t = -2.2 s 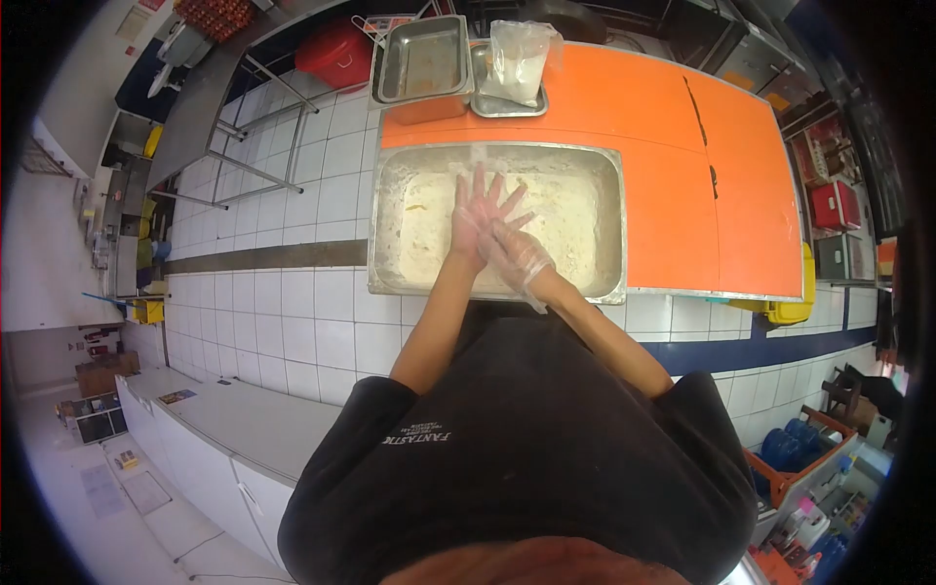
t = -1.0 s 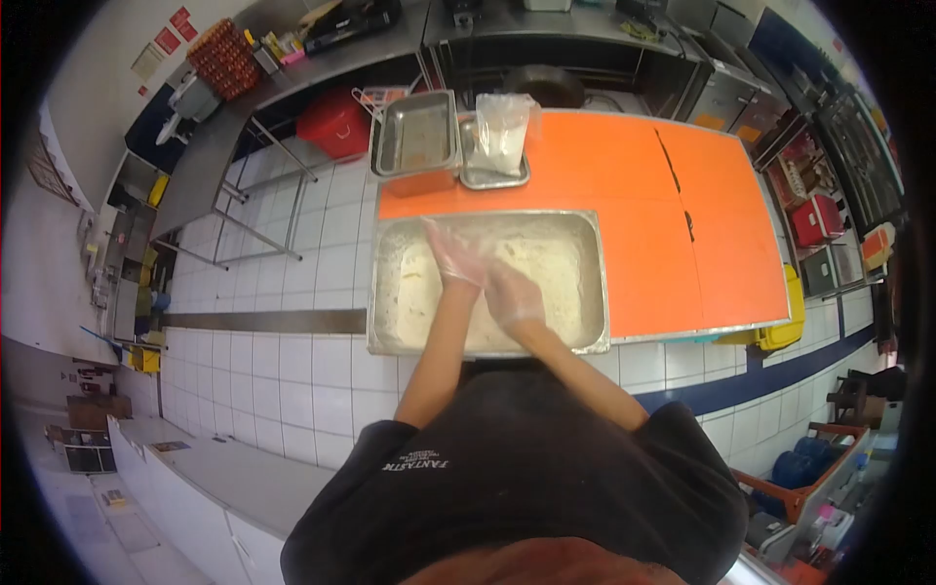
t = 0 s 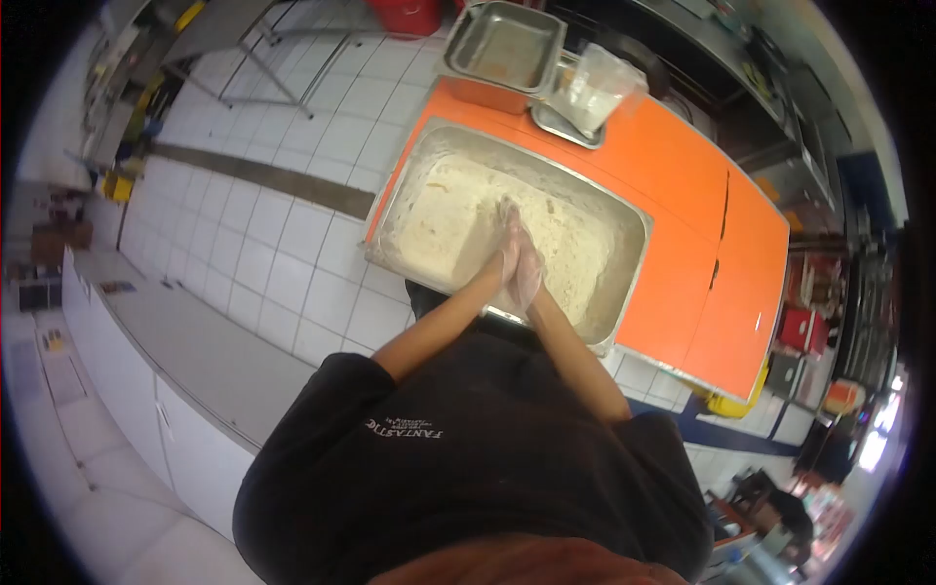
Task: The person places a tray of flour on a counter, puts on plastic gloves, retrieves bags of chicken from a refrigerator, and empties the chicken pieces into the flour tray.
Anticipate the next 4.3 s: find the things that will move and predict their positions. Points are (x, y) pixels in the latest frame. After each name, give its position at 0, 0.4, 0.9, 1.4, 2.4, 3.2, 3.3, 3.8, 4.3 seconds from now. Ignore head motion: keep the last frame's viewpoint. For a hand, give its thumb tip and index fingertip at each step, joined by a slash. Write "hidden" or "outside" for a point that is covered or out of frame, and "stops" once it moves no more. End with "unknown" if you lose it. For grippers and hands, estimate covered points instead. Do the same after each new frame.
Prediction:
clear plastic flour bag: (597, 92) (597, 92) (597, 92) (597, 92) (587, 95) (619, 87) (603, 127) (548, 242) (563, 246)
left hand: (533, 226)/(528, 203) (541, 253)/(542, 235) (452, 196)/(465, 188) (454, 205)/(463, 195) (497, 255)/(495, 241) (486, 193)/(493, 182) (487, 161)/(497, 148) (528, 231)/(533, 212) (552, 241)/(551, 222)
right hand: (522, 230)/(514, 212) (542, 203)/(520, 202) (523, 183)/(521, 191) (607, 76)/(621, 75) (608, 77)/(617, 75) (647, 56)/(637, 61) (622, 79)/(611, 88) (547, 192)/(545, 202) (564, 184)/(566, 210)

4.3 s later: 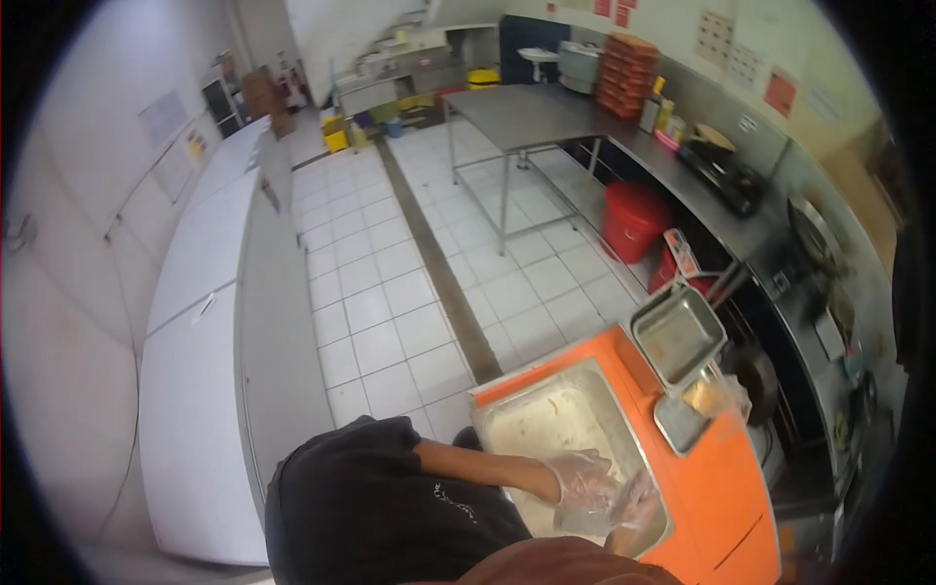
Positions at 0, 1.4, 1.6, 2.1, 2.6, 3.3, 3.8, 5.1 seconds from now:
clear plastic flour bag: (603, 512) (599, 500) (599, 508) (572, 509) (578, 510) (573, 503) (611, 474) (554, 471)
left hand: (602, 506)/(611, 494) (634, 427)/(641, 398) (655, 416)/(665, 384) (652, 422)/(639, 376) (662, 441)/(683, 417) (616, 400)/(624, 401) (596, 440)/(611, 464) (554, 423)/(558, 435)
right hand: (638, 475)/(624, 490) (638, 483)/(638, 484) (627, 470)/(628, 471) (603, 473)/(607, 475) (612, 474)/(620, 475) (604, 469)/(609, 472) (688, 485)/(664, 487) (590, 507)/(567, 511)

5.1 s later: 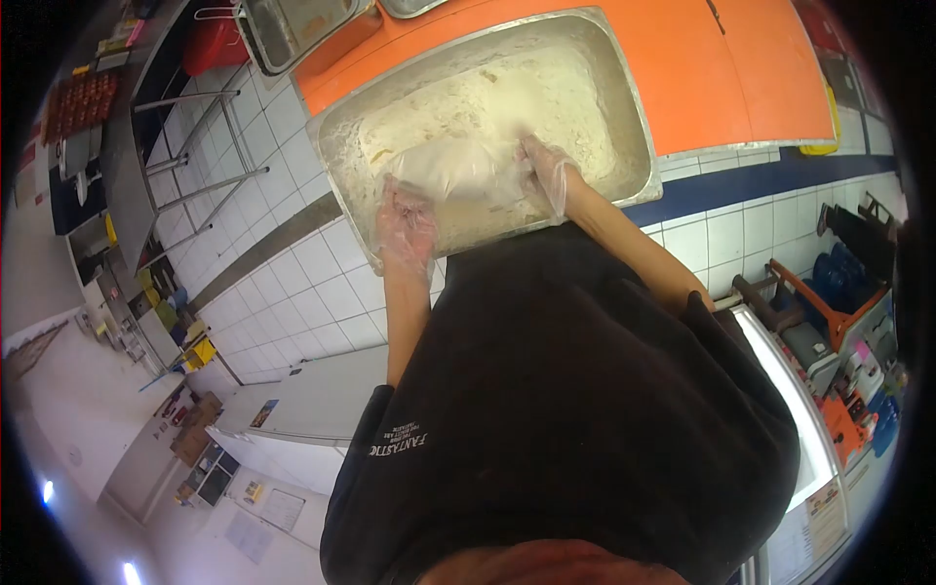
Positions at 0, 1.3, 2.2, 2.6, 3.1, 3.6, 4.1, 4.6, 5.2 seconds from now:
clear plastic flour bag: (458, 170) (490, 149) (433, 148) (419, 177) (404, 165) (406, 156) (395, 176) (376, 191) (681, 193)
left hand: (377, 187)/(393, 182) (444, 142)/(438, 142) (396, 154)/(389, 174) (370, 163)/(372, 187) (359, 165)/(368, 180) (338, 174)/(349, 189) (334, 235)/(340, 235) (351, 254)/(352, 251) (537, 266)/(514, 231)
right hand: (517, 130)/(519, 160) (552, 126)/(549, 133) (551, 119)/(553, 90) (551, 133)/(544, 92) (472, 146)/(461, 128) (482, 114)/(472, 115) (476, 122)/(486, 122) (468, 137)/(464, 127) (766, 247)/(777, 256)

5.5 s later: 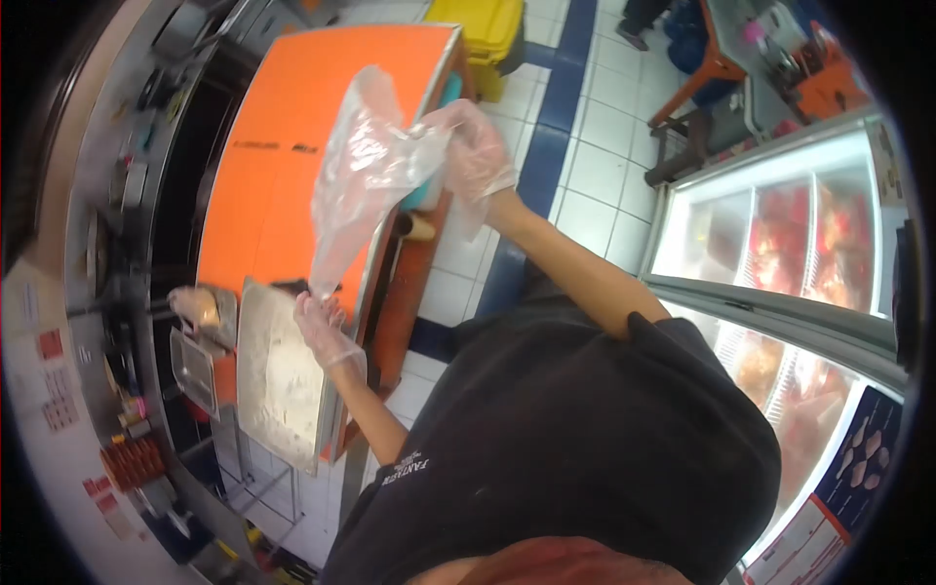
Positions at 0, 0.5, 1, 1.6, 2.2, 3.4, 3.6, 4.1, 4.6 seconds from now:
clear plastic flour bag: (363, 168) (618, 28) outside outside hidden hidden hidden hidden hidden
yellow trash bin lid: (477, 23) (477, 23) (476, 17) outside outside hidden hidden (508, 3) (508, 3)
glass refrigerator door: (775, 234) (775, 234) (775, 234) (775, 234) (775, 234) (797, 237) (800, 238) (793, 224) (747, 24)
left hand: (310, 301)/(307, 296) (480, 50)/(476, 57) outside outside outside (798, 303)/(803, 308) (801, 288)/(804, 294) (716, 138)/(722, 140) outside
right hand: (436, 133)/(434, 130) (665, 41)/(664, 42) outside outside outside (501, 229)/(493, 224) (489, 241)/(487, 233) (636, 243)/(631, 240) (751, 154)/(745, 172)

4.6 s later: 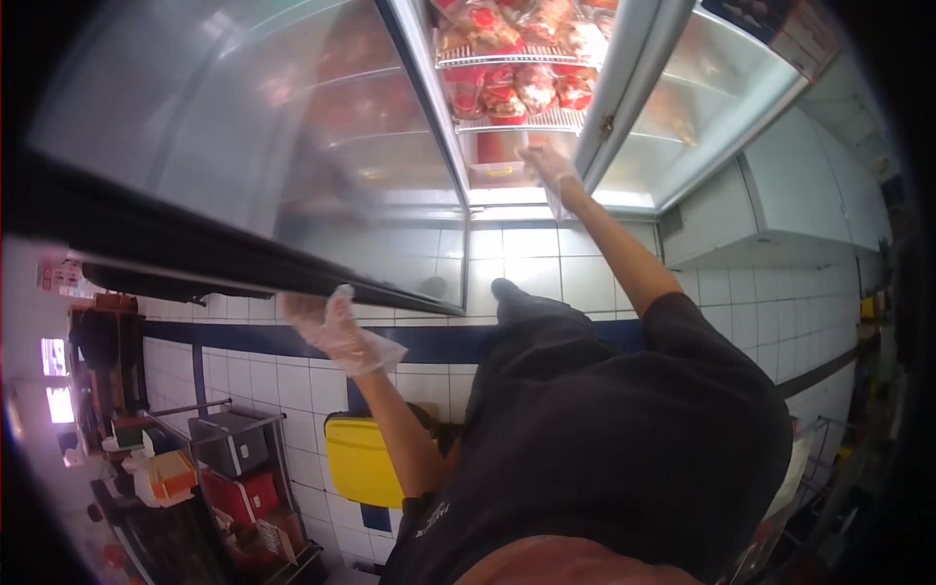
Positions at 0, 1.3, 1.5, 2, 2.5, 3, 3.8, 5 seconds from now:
glass refrigerator door: (278, 168) (257, 194) (261, 192) (275, 167) (291, 188) (316, 179) (322, 222) hidden
red and clear bag of chicken: hidden hidden hidden hidden (512, 15) (504, 15) (518, 11) (815, 473)
left hand: (336, 291)/(290, 281) (302, 297)/(280, 297) (307, 286)/(277, 293) (380, 232)/(308, 233) (393, 247)/(356, 248) (453, 223)/(422, 260) (465, 267)/(432, 315) (845, 420)/(832, 452)
right hand: (516, 152)/(524, 155) (489, 21)/(484, 14) (503, 0)/(496, 1) outside (484, 11)/(495, 7) (480, 11)/(491, 7) outside (818, 459)/(811, 476)

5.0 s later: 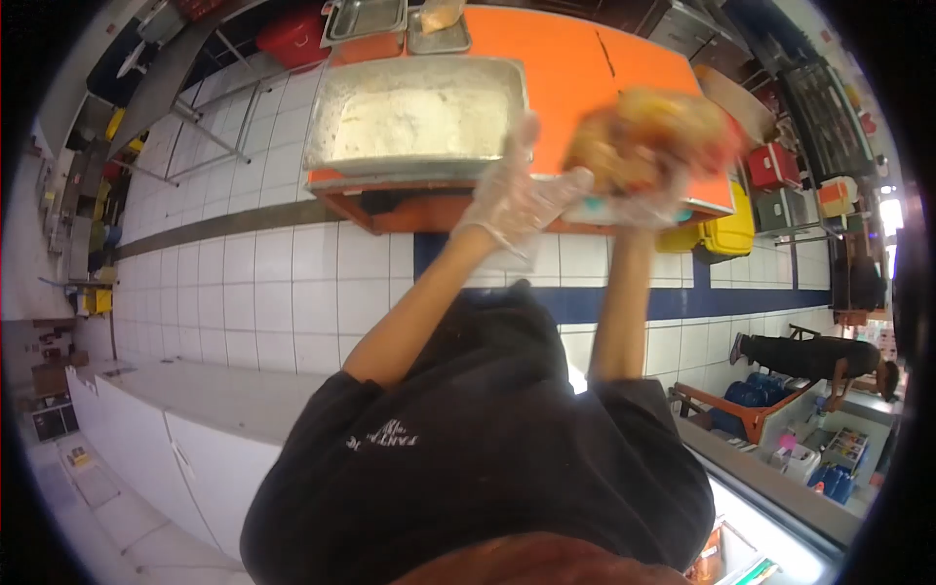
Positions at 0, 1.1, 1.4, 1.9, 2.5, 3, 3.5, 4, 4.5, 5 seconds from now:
red and clear bag of chicken: (648, 142) (386, 46) (387, 61) (366, 35) (366, 45) (371, 51) (351, 25) (389, 65) (396, 77) (373, 77)
left hand: (585, 186)/(528, 124) outside/(400, 3) outside (358, 21)/(368, 42) (354, 29)/(372, 35) (353, 40)/(349, 66) (346, 82)/(392, 86) (331, 83)/(359, 81) (335, 83)/(362, 85) (312, 91)/(332, 89)
right hand: (643, 162)/(656, 145) (405, 39)/(408, 31) (408, 54)/(409, 55) (361, 16)/(365, 20) (370, 16)/(376, 25) (385, 24)/(417, 37) outside/(363, 12) (411, 68)/(414, 49) (420, 78)/(426, 58) (443, 76)/(445, 77)

